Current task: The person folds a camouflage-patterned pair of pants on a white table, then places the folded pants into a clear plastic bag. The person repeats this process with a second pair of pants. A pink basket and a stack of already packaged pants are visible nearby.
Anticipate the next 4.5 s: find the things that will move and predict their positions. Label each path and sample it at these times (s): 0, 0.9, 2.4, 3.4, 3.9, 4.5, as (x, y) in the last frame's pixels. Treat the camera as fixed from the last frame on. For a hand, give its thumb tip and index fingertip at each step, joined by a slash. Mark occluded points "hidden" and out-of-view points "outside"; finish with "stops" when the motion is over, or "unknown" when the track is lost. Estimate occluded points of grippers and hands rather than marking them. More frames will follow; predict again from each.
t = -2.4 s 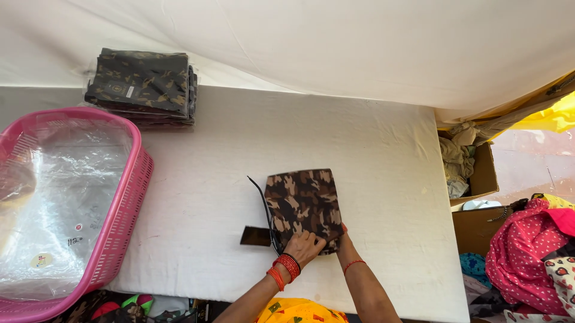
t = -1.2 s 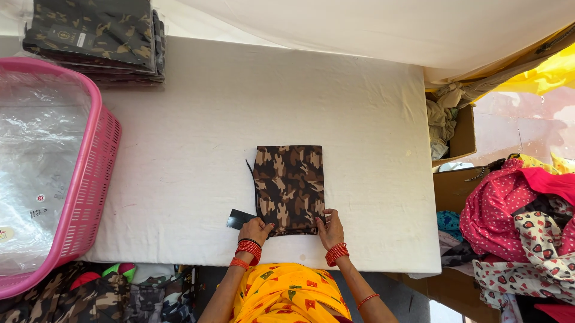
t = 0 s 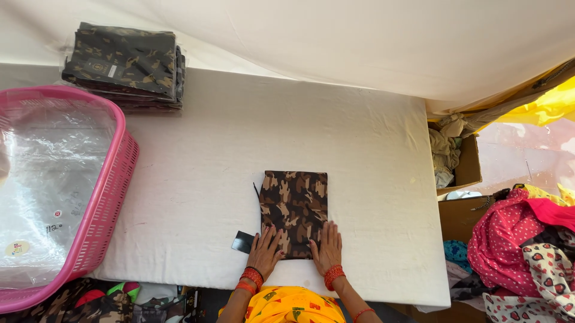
clear plastic bag: (38, 197) (38, 197) (38, 197) (38, 197) (51, 187) (38, 183)
left hand: (283, 253)/(280, 231) (258, 268)/(258, 240) (257, 221)/(270, 224) (90, 234)/(63, 221) (84, 223)/(71, 213) (58, 217)/(62, 211)
right hand: (310, 242)/(325, 222) (320, 239)/(335, 224) (303, 234)/(294, 240) (276, 254)/(277, 232) (291, 260)/(297, 244) (291, 250)/(294, 235)

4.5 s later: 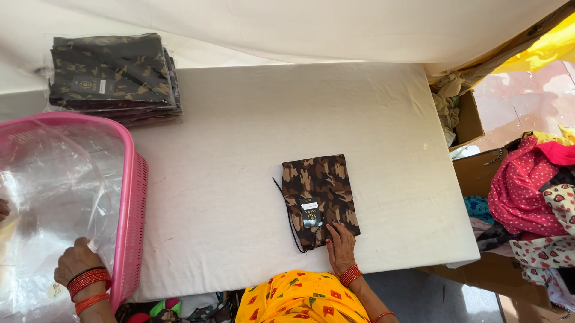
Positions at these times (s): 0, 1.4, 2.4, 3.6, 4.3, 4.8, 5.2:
clear plastic bag: (61, 224) (228, 218) (232, 211) (233, 250) (241, 252) (238, 257) (234, 248)
left hand: (86, 254)/(88, 246) (281, 232)/(263, 220) (290, 234)/(284, 209) (301, 242)/(297, 239) (310, 234)/(310, 228) (304, 245)/(306, 230) (284, 222)/(285, 207)
right hand: (328, 240)/(328, 225) (348, 211)/(361, 202) (338, 220)/(350, 204) (349, 222)/(339, 211) (327, 211)/(333, 202) (313, 234)/(325, 206) (314, 232)/(325, 205)

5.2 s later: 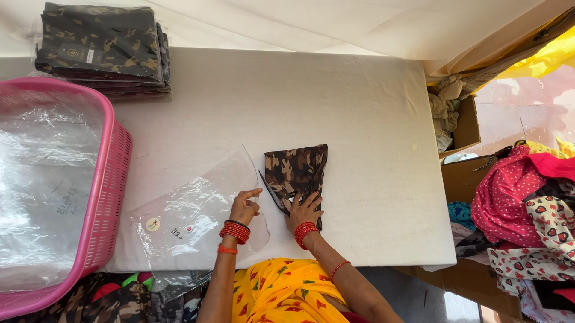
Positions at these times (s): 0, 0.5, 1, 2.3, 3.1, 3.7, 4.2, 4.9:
brown camouflage pants: (297, 184) (303, 184) (314, 194) (315, 195) (312, 196) (313, 198) (314, 197) (308, 190)
clear plastic bag: (199, 224) (214, 201) (173, 165) (201, 225) (200, 231) (128, 183) (208, 193) (203, 199)
left hand: (257, 205)/(259, 191) (240, 190)/(254, 164) (214, 160)/(212, 166) (185, 252)/(159, 240) (170, 272)/(151, 275) (200, 180)/(201, 180) (258, 168)/(251, 163) (257, 204)/(253, 196)
right hand: (287, 218)/(301, 192) (305, 213)/(309, 194) (327, 217)/(328, 200) (325, 219)/(329, 203) (324, 222)/(328, 205) (323, 222)/(328, 205) (325, 219)/(328, 203) (329, 209)/(322, 190)

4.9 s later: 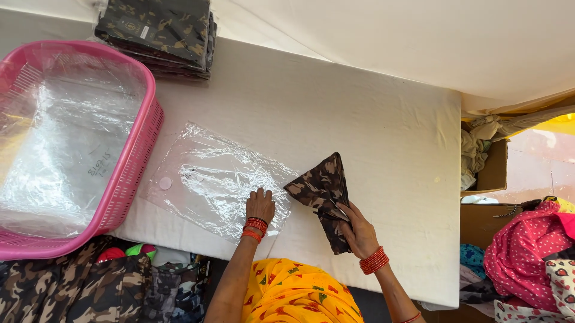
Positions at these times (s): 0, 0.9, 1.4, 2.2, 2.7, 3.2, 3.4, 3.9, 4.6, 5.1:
brown camouflage pants: (327, 199) (303, 221) (297, 224) (304, 213) (293, 198) (296, 199) (293, 202) (295, 204) (279, 188) (260, 169)
clear plastic bag: (220, 187) (221, 180) (226, 181) (276, 184) (276, 183) (275, 183) (273, 185) (274, 182) (276, 184) (275, 178)
left hand: (271, 203)/(268, 194) (259, 201)/(261, 196) (267, 206)/(271, 197) (316, 229)/(330, 216) (306, 229)/(321, 214) (302, 237)/(317, 215) (302, 239)/(318, 216) (305, 240)/(320, 218) (308, 237)/(323, 214) (313, 235)/(321, 212)
right hand: (344, 223)/(341, 202) (331, 246)/(321, 229) (326, 245)/(314, 229) (335, 241)/(324, 226) (322, 227)/(317, 213) (310, 262)/(304, 243) (325, 237)/(331, 216) (322, 230)/(345, 222) (315, 212)/(319, 203) (286, 192)/(296, 178)

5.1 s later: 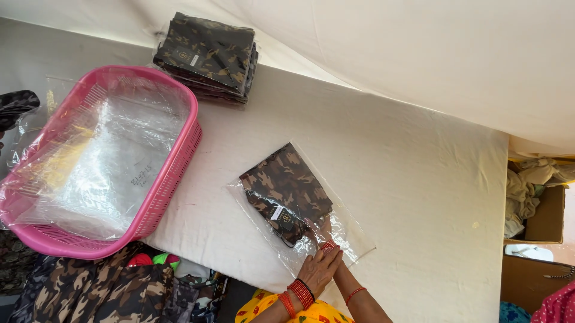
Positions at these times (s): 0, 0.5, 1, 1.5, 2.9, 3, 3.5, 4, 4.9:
brown camouflage pants: (285, 193) (285, 190) (287, 196) (283, 198) (332, 209) (330, 207) (323, 208) (310, 214) (304, 216)
clear plastic bag: (296, 206) (298, 204) (297, 216) (294, 217) (328, 216) (328, 214) (320, 210) (306, 216) (300, 219)
left hand: (327, 272)/(339, 250) (308, 242)/(310, 224) (304, 282)/(310, 258) (283, 260)/(275, 254) (283, 240)/(282, 220) (283, 236)/(282, 217) (266, 225)/(263, 221) (243, 219)/(238, 209) (294, 237)/(296, 214)
right hand: (307, 221)/(319, 207) (330, 235)/(331, 227) (368, 222)/(369, 217) (341, 218)/(350, 217) (371, 265)/(373, 249) (371, 262)/(370, 248) (348, 271)/(346, 266) (304, 292)/(301, 279) (332, 226)/(343, 209)

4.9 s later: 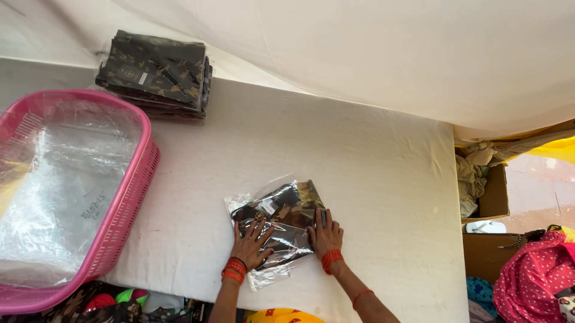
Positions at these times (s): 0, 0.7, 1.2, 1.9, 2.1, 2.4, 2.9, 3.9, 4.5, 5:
brown camouflage pants: (280, 224) (281, 238) (279, 233) (280, 231) (281, 240) stops
left hand: (273, 248)/(272, 224) (250, 206)/(242, 193) (258, 207)/(256, 191) (235, 243)/(225, 232) (241, 233)/(230, 234) (242, 234)/(238, 246) (231, 243)/(228, 243) (231, 263)/(218, 255) (280, 241)/(279, 221) (241, 234)/(232, 226)
right hand: (309, 229)/(317, 211) (302, 211)/(313, 194) (297, 214)/(310, 197) (319, 262)/(334, 246) (322, 249)/(336, 234) (319, 240)/(332, 230) (320, 241)/(328, 233) (322, 255)/(325, 249) (299, 245)/(307, 227) (323, 236)/(332, 228)

